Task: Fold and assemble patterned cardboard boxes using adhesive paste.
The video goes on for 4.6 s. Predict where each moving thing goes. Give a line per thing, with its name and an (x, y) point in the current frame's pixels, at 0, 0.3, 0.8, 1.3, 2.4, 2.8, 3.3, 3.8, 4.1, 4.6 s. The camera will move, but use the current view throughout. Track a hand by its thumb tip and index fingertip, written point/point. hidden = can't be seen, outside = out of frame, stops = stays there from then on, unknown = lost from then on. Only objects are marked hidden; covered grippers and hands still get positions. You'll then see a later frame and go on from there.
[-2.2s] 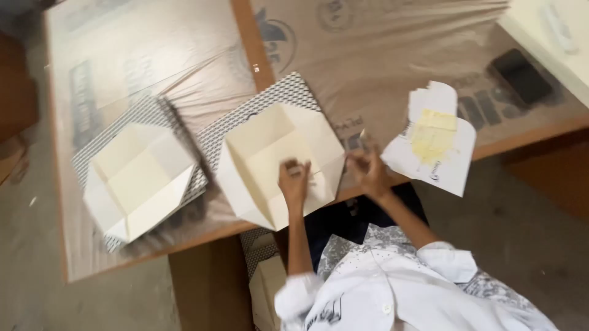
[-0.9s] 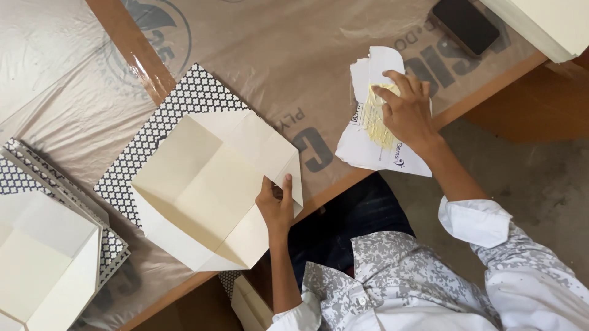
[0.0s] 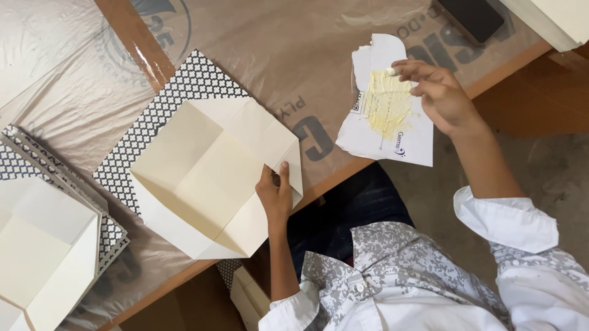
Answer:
cream cardboard box with black-and-white patterned lid: (212, 173) (217, 167) (225, 165) (228, 167) (226, 169) (224, 172) (213, 153) (226, 146) stops
left hand: (286, 163)/(281, 164) (279, 157)/(288, 169) (279, 158)/(295, 169) (277, 158)/(294, 167) (274, 161)/(289, 166) (273, 162)/(288, 171) (265, 121)/(272, 110) (261, 228)/(262, 222) (253, 241)/(251, 234) (244, 244)/(241, 236)
right hand: (414, 94)/(397, 80) (390, 125)/(378, 105) (324, 155)/(310, 136) (327, 163)/(310, 150) (332, 190)/(314, 188) (327, 155)/(304, 144) (343, 174)/(335, 160) (405, 103)/(388, 83) (407, 105)/(389, 88) (405, 110)/(391, 98)

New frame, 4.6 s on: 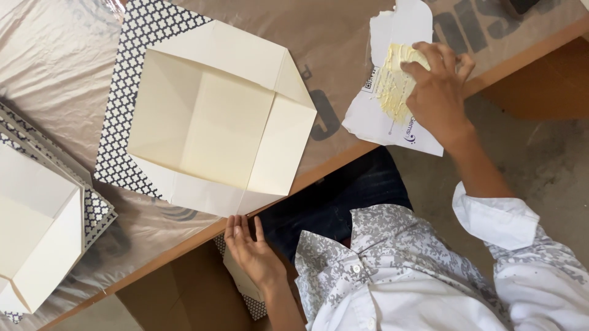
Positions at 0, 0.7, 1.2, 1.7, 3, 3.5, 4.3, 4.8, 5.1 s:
cream cardboard box with black-and-white patterned lid: (216, 115) (220, 115) (220, 101) (218, 92) (223, 127) (224, 129) (218, 123) (219, 126) (219, 129)
left hand: (235, 229)/(232, 218) (222, 229)/(218, 218) (218, 209)/(218, 197) (257, 159)/(245, 152) (260, 207)/(258, 195) (257, 205)/(255, 195) (250, 197)/(247, 188) (254, 202)/(254, 192) (252, 207)/(251, 197)
right hand: (418, 87)/(405, 72) (446, 83)/(429, 54) (305, 149)/(316, 103) (302, 177)/(316, 128) (342, 113)/(331, 90) (337, 134)/(325, 118) (323, 190)/(299, 186) (336, 126)/(315, 124) (351, 101)/(328, 90)

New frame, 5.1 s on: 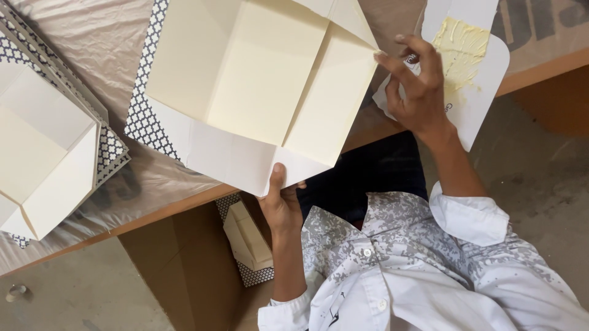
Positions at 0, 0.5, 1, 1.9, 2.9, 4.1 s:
cream cardboard box with black-and-white patterned lid: (256, 81) (252, 80) (262, 78) (234, 60) (255, 50) (274, 45)
left hand: (278, 165)/(276, 157) (274, 161)/(270, 152) (277, 165)/(276, 155) (309, 149)/(332, 141) (301, 147)/(303, 138) (302, 147)/(288, 138)
right hand: (397, 74)/(379, 56) (349, 163)/(328, 162) (387, 88)/(415, 51) (383, 115)/(395, 70) (332, 138)/(338, 99) (322, 126)/(324, 108)

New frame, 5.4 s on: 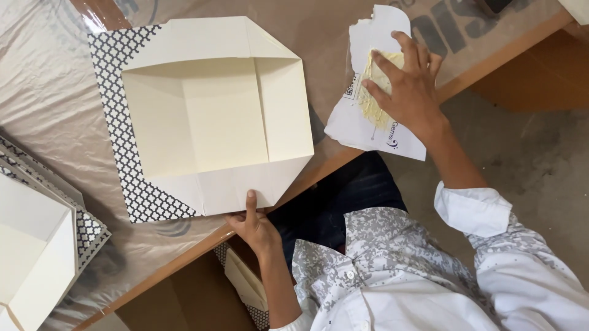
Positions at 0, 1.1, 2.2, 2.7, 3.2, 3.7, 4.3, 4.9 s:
cream cardboard box with black-and-white patterned lid: (212, 118) (224, 115) (220, 132) (217, 135) (212, 136) (216, 135) (211, 137) (206, 137)
left hand: (252, 193)/(227, 193) (257, 186)/(243, 186) (288, 176)/(282, 166) (284, 177)/(280, 168) (278, 177)/(276, 168) (281, 178)/(278, 169) (275, 179)/(268, 170) (274, 179)/(269, 170)
right hand: (366, 85)/(377, 59) (430, 63)/(411, 45) (332, 131)/(324, 105) (332, 139)/(319, 116) (330, 173)/(307, 166) (343, 120)/(320, 105) (327, 160)/(312, 147) (363, 106)/(358, 76)

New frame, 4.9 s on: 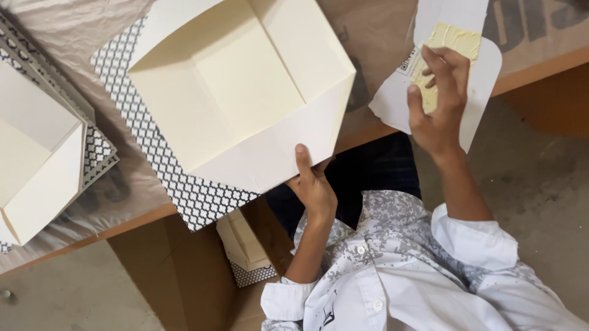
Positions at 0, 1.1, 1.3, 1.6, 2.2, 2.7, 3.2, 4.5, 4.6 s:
cream cardboard box with black-and-white patterned lid: (237, 89) (251, 59) (253, 55) (251, 58) (251, 60) (265, 64) (244, 81) (257, 109) (256, 109)
left hand: (301, 148)/(295, 138) (291, 111)/(282, 101) (286, 103)/(285, 97) (285, 103)/(284, 97) (284, 107)/(283, 100) (300, 116)/(292, 108) (299, 110)/(298, 111) (317, 103)/(311, 95) (316, 103)/(309, 94)
right hand: (415, 89)/(423, 54) (450, 58)/(435, 41) (451, 67)/(435, 51) (484, 53)/(465, 26) (465, 58)/(451, 41) (503, 65)/(491, 44) (398, 115)/(393, 79) (362, 113)/(352, 85) (362, 117)/(349, 91)

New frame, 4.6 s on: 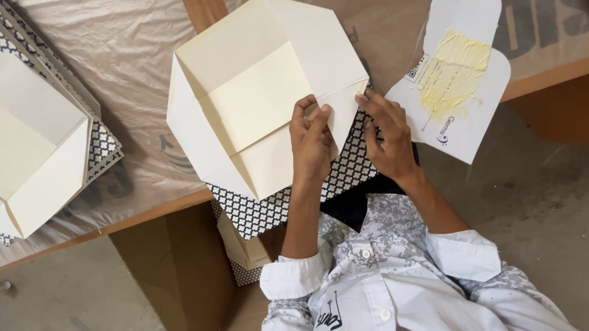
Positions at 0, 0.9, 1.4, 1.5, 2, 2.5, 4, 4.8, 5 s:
cream cardboard box with black-and-white patterned lid: (264, 109) (264, 105) (264, 104) (264, 104) (264, 104) (265, 101) (233, 98) (237, 115) (232, 114)
torn white paper with yellow adhesive paste: (453, 79) (453, 79) (453, 79) (453, 79) (453, 79) (453, 79) (453, 79) (477, 59) (464, 62)
left hand: (325, 106)/(318, 97) (320, 102)/(318, 92) (327, 102)/(323, 92) (327, 101)/(324, 91) (327, 103)/(323, 92) (322, 101)/(320, 92) (297, 88)/(293, 78) (283, 195)/(267, 175) (265, 183)/(261, 171)
right hand: (370, 122)/(360, 96) (364, 151)/(345, 142) (379, 124)/(362, 110) (381, 121)/(362, 104) (376, 136)/(356, 121) (373, 134)/(348, 122) (388, 132)/(407, 98) (451, 113)/(482, 87) (462, 97)/(502, 71)

